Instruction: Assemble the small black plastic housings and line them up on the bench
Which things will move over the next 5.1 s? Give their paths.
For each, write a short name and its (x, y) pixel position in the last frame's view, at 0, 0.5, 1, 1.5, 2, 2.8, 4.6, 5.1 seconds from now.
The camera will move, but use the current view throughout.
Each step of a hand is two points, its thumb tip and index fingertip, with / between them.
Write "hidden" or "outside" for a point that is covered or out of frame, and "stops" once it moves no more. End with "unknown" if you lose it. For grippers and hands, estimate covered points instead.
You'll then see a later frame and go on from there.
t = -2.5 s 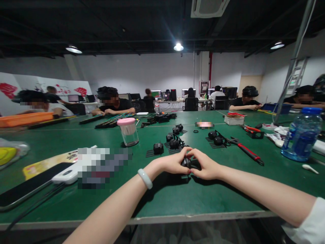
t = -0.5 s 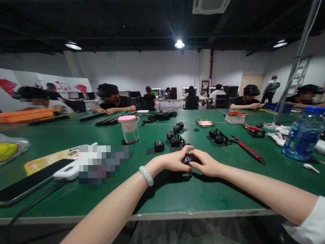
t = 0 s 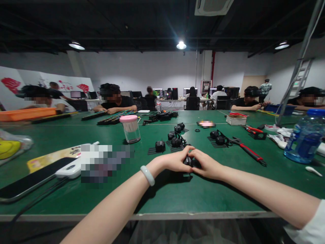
left hand: (192, 172)/(196, 150) (193, 172)/(196, 150) (191, 172)/(196, 149) (192, 172)/(195, 149) (190, 172)/(196, 148) (191, 172)/(198, 150) (190, 174)/(195, 149) (189, 168)/(188, 151)
right hand: (194, 170)/(188, 159) (193, 170)/(188, 159) (194, 171)/(189, 158) (193, 169)/(189, 159) (192, 167)/(188, 159) (192, 167)/(188, 159) (240, 141)/(242, 141) (242, 148)/(243, 148)

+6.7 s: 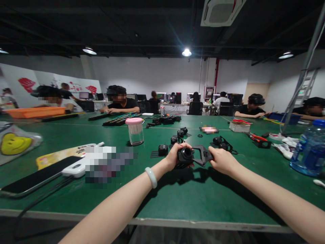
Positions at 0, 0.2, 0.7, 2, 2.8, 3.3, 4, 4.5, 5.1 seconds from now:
black plastic housing with pins: (185, 156) (184, 157) (184, 159) (188, 159) (188, 158) (189, 158) (184, 147) (170, 151) (170, 151)
red-handled adjustable wrench: (219, 159) (218, 160) (216, 163) (218, 165) (221, 165) (222, 165) (235, 149) (259, 140) (259, 148)
left hand: (183, 147)/(192, 149) (183, 147)/(191, 150) (184, 148)/(193, 152) (188, 149)/(196, 154) (185, 148)/(195, 142) (185, 148)/(193, 139) (183, 151)/(189, 145) (175, 159)/(170, 156) (173, 161)/(170, 152)
right hand: (212, 158)/(211, 156) (210, 160)/(209, 158) (202, 172)/(205, 160) (202, 175)/(208, 160) (202, 173)/(207, 160) (201, 173)/(209, 159) (218, 160)/(223, 144) (244, 142)/(251, 138) (245, 148)/(252, 146)

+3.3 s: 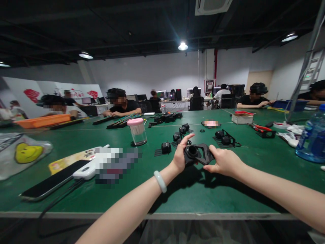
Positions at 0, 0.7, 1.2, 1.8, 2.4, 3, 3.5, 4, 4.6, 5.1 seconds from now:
black plastic housing with pins: (191, 153) (185, 144) (172, 148) (172, 149) (183, 158) (189, 160) (192, 162) (192, 161) stops
red-handled adjustable wrench: (223, 159) (236, 142) (261, 130) (261, 138) (263, 143) (264, 144) (269, 146) stops
left hand: (186, 144)/(194, 135) (185, 147)/(190, 141) (177, 156)/(173, 153) (176, 157)/(172, 149) (189, 140)/(200, 157) (209, 181)/(207, 166) unknown
right hand: (204, 167)/(211, 154) (220, 153)/(224, 138) (245, 134)/(253, 129) (247, 139)/(254, 137) (248, 143)/(257, 144) (247, 141)/(254, 142) (219, 138)/(221, 138) unknown

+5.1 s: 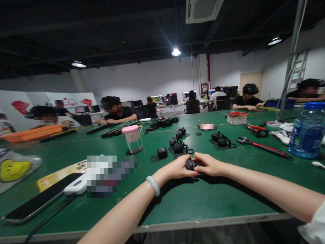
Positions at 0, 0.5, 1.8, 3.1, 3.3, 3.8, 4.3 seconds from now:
black plastic housing with pins: (190, 165) (191, 164) (167, 157) (163, 155) stops
black plastic housing with pins: (178, 148) (178, 148) (178, 148) (181, 147) (181, 146) (183, 151) (191, 157)
left hand: (197, 175)/(195, 163) (198, 175)/(195, 164) (168, 162)/(169, 154) (185, 154)/(183, 143) (187, 155)/(187, 143) (189, 154)/(190, 149) (195, 161)/(197, 155)
right hand: (197, 171)/(195, 165) (196, 169)/(196, 163) (219, 145)/(220, 142) (201, 159)/(196, 150) (198, 163)/(192, 153) (198, 163)/(192, 153) (199, 161)/(196, 155)

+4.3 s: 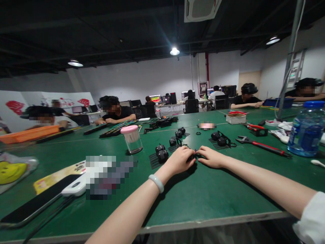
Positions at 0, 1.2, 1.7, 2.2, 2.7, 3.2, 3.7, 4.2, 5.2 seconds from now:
black plastic housing with pins: (191, 157) (192, 158) (193, 159) (193, 159) (193, 163) stops
left hand: (196, 161)/(197, 155) (192, 164)/(193, 151) (195, 165)/(192, 157) (196, 168)/(195, 158) (196, 172)/(193, 160) (199, 175)/(193, 159) (200, 176)/(199, 160) stops
right hand: (200, 161)/(196, 155) (199, 169)/(197, 157) (199, 170)/(196, 156) (200, 171)/(196, 157) (199, 175)/(194, 160) (198, 176)/(192, 161) (201, 171)/(194, 164) (203, 174)/(199, 166) (199, 170)/(199, 161)

